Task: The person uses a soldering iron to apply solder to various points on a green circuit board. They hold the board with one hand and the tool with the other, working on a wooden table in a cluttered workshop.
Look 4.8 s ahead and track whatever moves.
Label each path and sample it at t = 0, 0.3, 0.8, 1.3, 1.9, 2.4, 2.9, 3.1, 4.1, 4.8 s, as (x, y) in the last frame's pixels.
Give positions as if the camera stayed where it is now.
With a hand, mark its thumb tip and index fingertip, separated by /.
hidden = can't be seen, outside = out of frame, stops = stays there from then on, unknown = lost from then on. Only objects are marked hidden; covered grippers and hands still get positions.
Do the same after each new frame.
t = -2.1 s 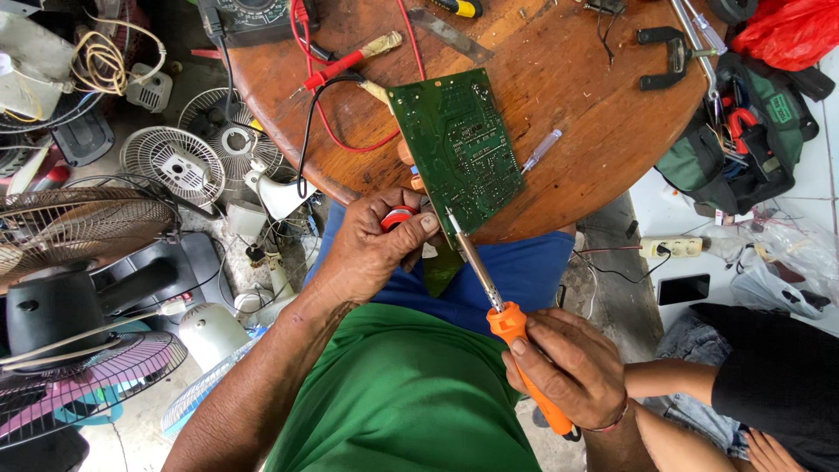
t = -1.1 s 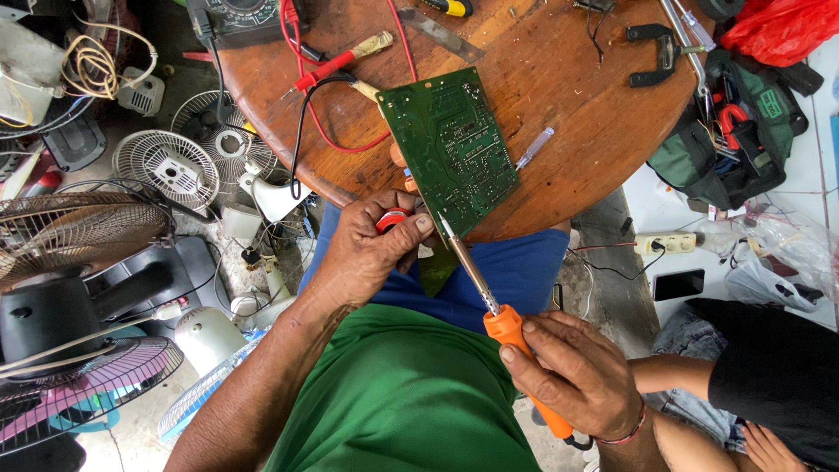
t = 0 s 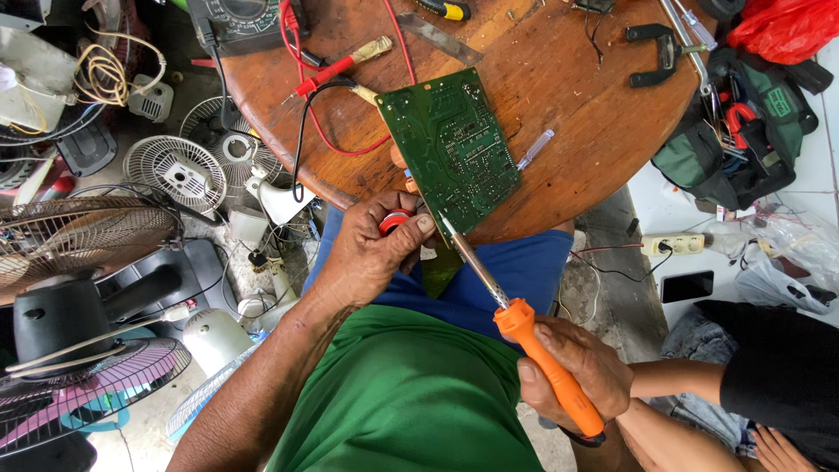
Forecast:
right hand: (524, 365)/(545, 333) (524, 369)/(544, 329) (524, 367)/(545, 330) (527, 378)/(553, 339) (518, 370)/(539, 332) (508, 365)/(523, 336) stops

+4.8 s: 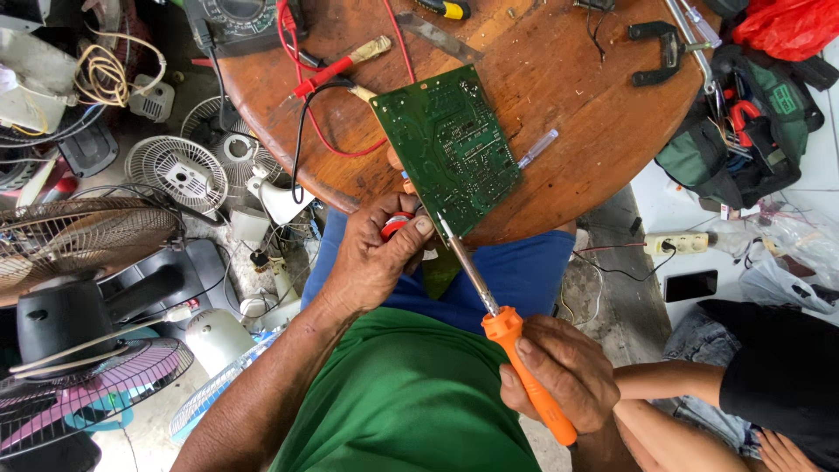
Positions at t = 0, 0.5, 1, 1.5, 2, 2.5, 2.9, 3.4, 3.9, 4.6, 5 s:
right hand: (506, 370)/(523, 346) (507, 365)/(522, 343) (510, 368)/(525, 345) (505, 365)/(520, 342) (504, 362)/(518, 339) (523, 368)/(539, 335) (520, 367)/(536, 338) (515, 365)/(530, 334) (509, 370)/(523, 344) (510, 369)/(525, 340) (512, 366)/(527, 337)

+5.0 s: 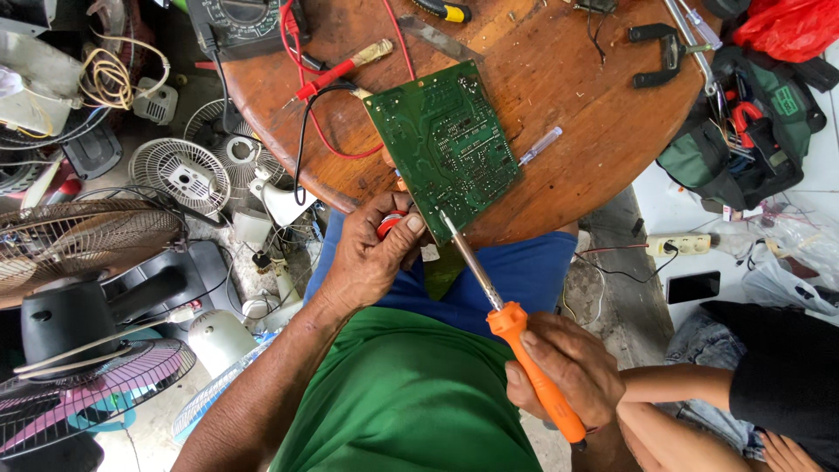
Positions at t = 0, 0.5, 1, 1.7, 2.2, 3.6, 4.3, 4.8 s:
green circuit board: (443, 146) (444, 146) (445, 147) (442, 146) (444, 145) (443, 142) (443, 139) (425, 131)
orange soldering iron: (510, 325) (507, 317) (527, 305) (512, 316) (499, 319) (511, 315) (511, 313) (512, 321)
right hand: (513, 367)/(528, 338) (513, 359)/(527, 328) (546, 343)/(549, 309) (520, 360)/(538, 323) (501, 362)/(521, 330) (516, 358)/(533, 324) (518, 354)/(534, 324) (520, 367)/(536, 333)

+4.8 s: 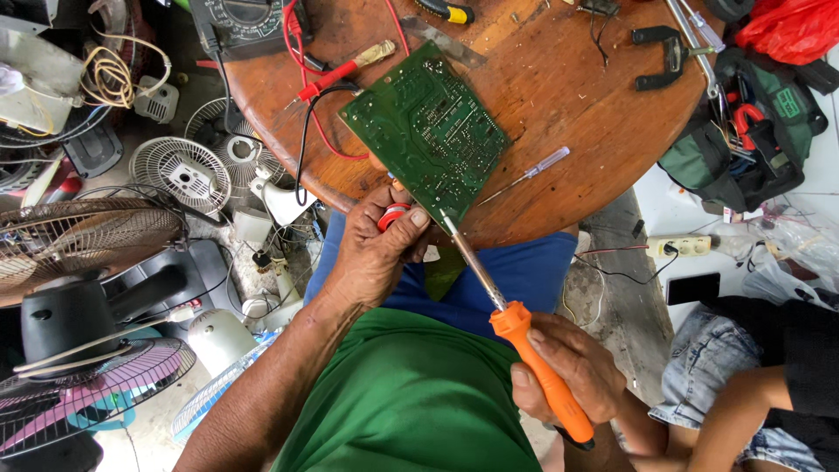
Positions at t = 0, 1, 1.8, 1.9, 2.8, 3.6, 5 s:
green circuit board: (426, 134) (432, 134) (425, 139) (421, 142) (432, 148) (426, 149) (447, 113)
orange soldering iron: (513, 324) (507, 324) (520, 337) (528, 323) (477, 196) (492, 191) (480, 163)
red and blue solder spool: (393, 218) (399, 220) (384, 219) (382, 221) (387, 229) (394, 231) (391, 160)
left hand: (423, 214)/(419, 214) (434, 220)/(429, 215) (414, 215)/(419, 210) (414, 217)/(420, 216) (410, 214)/(418, 216) (421, 220)/(425, 223) (445, 207)/(395, 164)
right hand: (520, 370)/(536, 337) (507, 361)/(517, 340) (521, 379)/(534, 356) (518, 366)/(544, 350) (453, 233)/(464, 221) (468, 228)/(479, 216) (446, 197)/(463, 184)

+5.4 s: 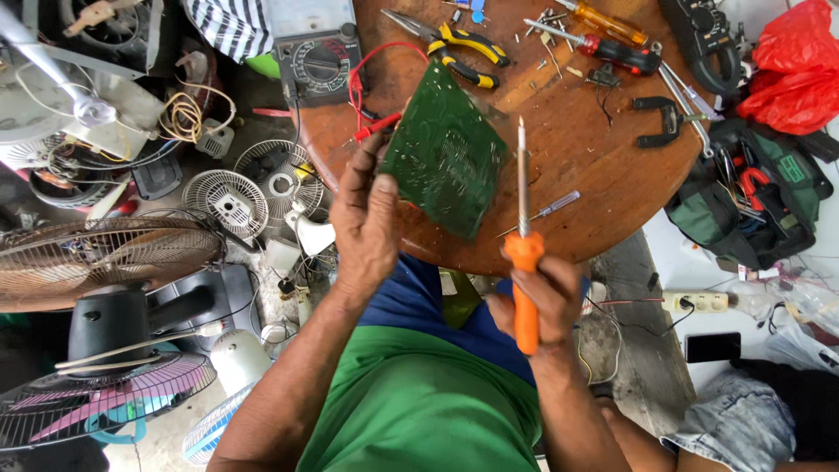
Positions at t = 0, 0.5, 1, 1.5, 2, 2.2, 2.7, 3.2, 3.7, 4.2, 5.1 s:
green circuit board: (443, 149) (424, 231) (404, 321) (377, 374) (382, 391) (384, 391) (388, 395) (394, 394) (398, 393) stops
orange soldering iron: (524, 244) (496, 288) (525, 366) (526, 402) (536, 412) (533, 411) (549, 403) (552, 396) (554, 401) (545, 414) (556, 396)
left hand: (388, 175)/(378, 135) (347, 175)/(391, 159) (351, 230)/(407, 249) (374, 272)/(411, 320) (389, 290)/(401, 348) (396, 292)/(404, 351) (405, 295)/(415, 349) (411, 292)/(423, 341) (415, 292)/(433, 337) (411, 291)/(435, 343) (418, 290)/(407, 345)
right hand: (492, 298)/(515, 276) (487, 343)/(508, 315) (523, 407)/(550, 379) (540, 452)/(559, 412) (561, 460)/(570, 414) (559, 455)/(565, 414) (579, 441)/(585, 402) (585, 424)/(583, 396) (582, 428)/(586, 400) (564, 452)/(571, 421) (570, 423)/(586, 395)

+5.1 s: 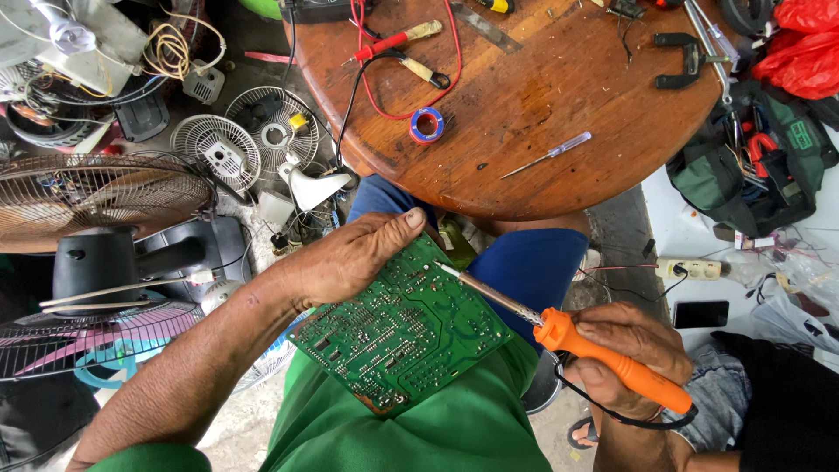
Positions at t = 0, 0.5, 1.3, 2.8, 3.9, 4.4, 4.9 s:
left hand: (421, 215)/(407, 275) (420, 214)/(435, 272) (423, 216)/(440, 270) (427, 221)/(441, 269) (435, 227)/(426, 270) (431, 225)/(443, 267) (430, 221)/(460, 238)

